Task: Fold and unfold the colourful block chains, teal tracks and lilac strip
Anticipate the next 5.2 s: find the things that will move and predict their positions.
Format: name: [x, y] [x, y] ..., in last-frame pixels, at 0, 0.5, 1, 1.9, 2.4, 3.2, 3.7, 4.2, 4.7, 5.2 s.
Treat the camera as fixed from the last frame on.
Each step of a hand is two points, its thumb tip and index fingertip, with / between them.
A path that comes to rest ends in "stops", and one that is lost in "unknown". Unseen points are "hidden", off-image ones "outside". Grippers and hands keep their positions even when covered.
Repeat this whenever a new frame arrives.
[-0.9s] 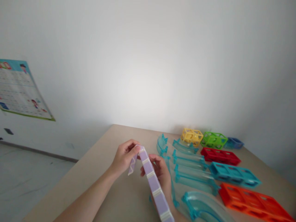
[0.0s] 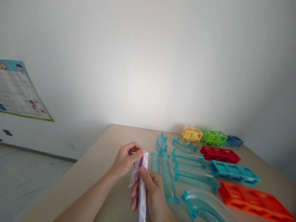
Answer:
lilac and white snake puzzle strip: [143, 185] [136, 176] [134, 173] [141, 173] [138, 172] [136, 179] [134, 174] [138, 173] [136, 174] [141, 172]
left hand: [144, 150]/[142, 153] [138, 140]/[138, 148] [141, 148]/[139, 156] [142, 157]/[142, 152] [140, 149]/[139, 147] [132, 168]/[139, 160] [143, 157]/[144, 158] [142, 164]/[146, 163] [136, 157]/[147, 162] [141, 161]/[143, 167]
right hand: [143, 167]/[134, 182] [128, 180]/[127, 187] [130, 178]/[123, 190] [146, 163]/[127, 184] [145, 164]/[135, 171] [137, 171]/[130, 185] [134, 175]/[129, 181] [136, 174]/[131, 181] [139, 173]/[129, 183] [148, 164]/[135, 177]

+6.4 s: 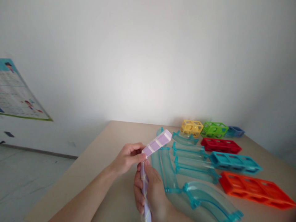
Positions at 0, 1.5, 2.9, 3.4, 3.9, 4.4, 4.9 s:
lilac and white snake puzzle strip: [144, 168] [140, 168] [142, 171] [142, 169] [144, 169] [141, 174] [145, 172]
left hand: [148, 157]/[147, 160] [139, 147]/[145, 149] [142, 147]/[142, 151] [145, 148]/[143, 153] [140, 145]/[142, 147] [141, 153]/[146, 158] [139, 150]/[144, 157]
right hand: [147, 158]/[138, 171] [135, 165]/[133, 168] [138, 157]/[137, 172] [137, 158]/[140, 175] [143, 153]/[136, 167] [136, 160]/[135, 176] [142, 154]/[135, 171]

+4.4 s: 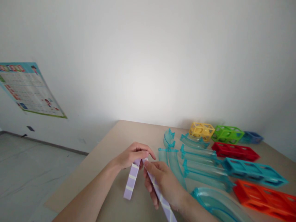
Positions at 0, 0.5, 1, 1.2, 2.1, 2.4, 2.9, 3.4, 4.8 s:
lilac and white snake puzzle strip: [150, 175] [154, 172] [155, 173] [155, 174] [167, 170] [166, 170] [164, 171] [157, 172] [156, 172]
left hand: [150, 153]/[154, 159] [149, 150]/[153, 158] [150, 149]/[155, 153] [150, 149]/[155, 153] [152, 155]/[156, 138] [152, 155]/[157, 139] [153, 153]/[157, 137] [153, 150]/[156, 139] [148, 146]/[152, 142]
right hand: [145, 160]/[144, 176] [151, 154]/[144, 171] [149, 161]/[145, 173] [150, 162]/[146, 176] [162, 149]/[159, 159] [162, 149]/[157, 160] [159, 149]/[157, 161] [154, 153]/[150, 163] [157, 151]/[148, 161]

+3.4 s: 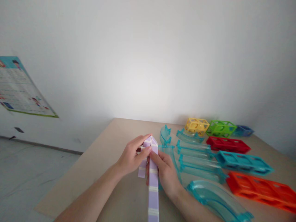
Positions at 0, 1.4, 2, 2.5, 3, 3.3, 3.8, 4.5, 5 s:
lilac and white snake puzzle strip: [153, 168] [152, 169] [153, 167] [155, 167] [148, 165] [146, 162] [146, 161] [146, 150] [139, 148]
left hand: [149, 147]/[152, 136] [143, 143]/[147, 139] [144, 144]/[149, 140] [140, 143]/[146, 143] [139, 146]/[146, 146] [141, 143]/[147, 141] [140, 137]/[144, 136] [140, 135]/[146, 136] [135, 133]/[146, 134]
right hand: [149, 150]/[146, 160] [152, 148]/[143, 158] [151, 147]/[144, 158] [151, 147]/[143, 163] [144, 158]/[147, 171] [146, 151]/[146, 171] [149, 155]/[155, 168] [147, 152]/[144, 162] [141, 160]/[138, 171]

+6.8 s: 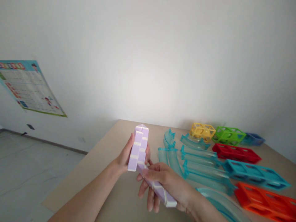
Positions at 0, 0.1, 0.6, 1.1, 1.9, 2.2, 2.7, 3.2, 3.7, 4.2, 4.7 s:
lilac and white snake puzzle strip: [140, 155] [137, 155] [147, 161] [135, 147] [142, 153] [142, 153] [144, 155] [141, 154] [140, 155] [143, 155] [143, 154]
left hand: [132, 131]/[146, 154] [127, 130]/[144, 151] [151, 148]/[151, 162] [126, 133]/[140, 141] [130, 134]/[146, 148] [132, 133]/[148, 148] [131, 137]/[148, 150] [125, 141]/[145, 147] [125, 141]/[146, 151] [134, 131]/[148, 153] [135, 132]/[149, 154]
right hand: [143, 169]/[138, 180] [145, 166]/[138, 176] [141, 177]/[143, 185] [161, 151]/[151, 163] [148, 168]/[151, 169] [148, 170]/[151, 171] [149, 172]/[156, 176] [147, 169]/[152, 172] [148, 172]/[149, 171] [146, 170]/[146, 164] [146, 168]/[147, 164]

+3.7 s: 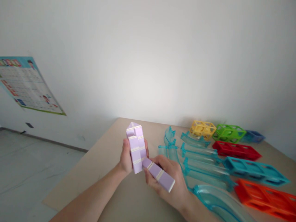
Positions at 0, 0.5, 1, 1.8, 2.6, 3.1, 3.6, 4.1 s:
lilac and white snake puzzle strip: [140, 153] [143, 153] [143, 152] [142, 144] [152, 149] [151, 149] [151, 156] [150, 155]
left hand: [124, 139]/[146, 149] [133, 129]/[148, 151] [135, 129]/[149, 152] [138, 134]/[145, 144] [154, 146]/[154, 144] [153, 145]/[153, 145] [150, 150]/[148, 142] unknown
right hand: [148, 170]/[149, 169] [146, 168]/[146, 162] [146, 166]/[147, 162] [150, 157]/[154, 151] [154, 154]/[153, 147] [156, 158]/[155, 143] [135, 197]/[130, 198] [130, 204]/[128, 205]

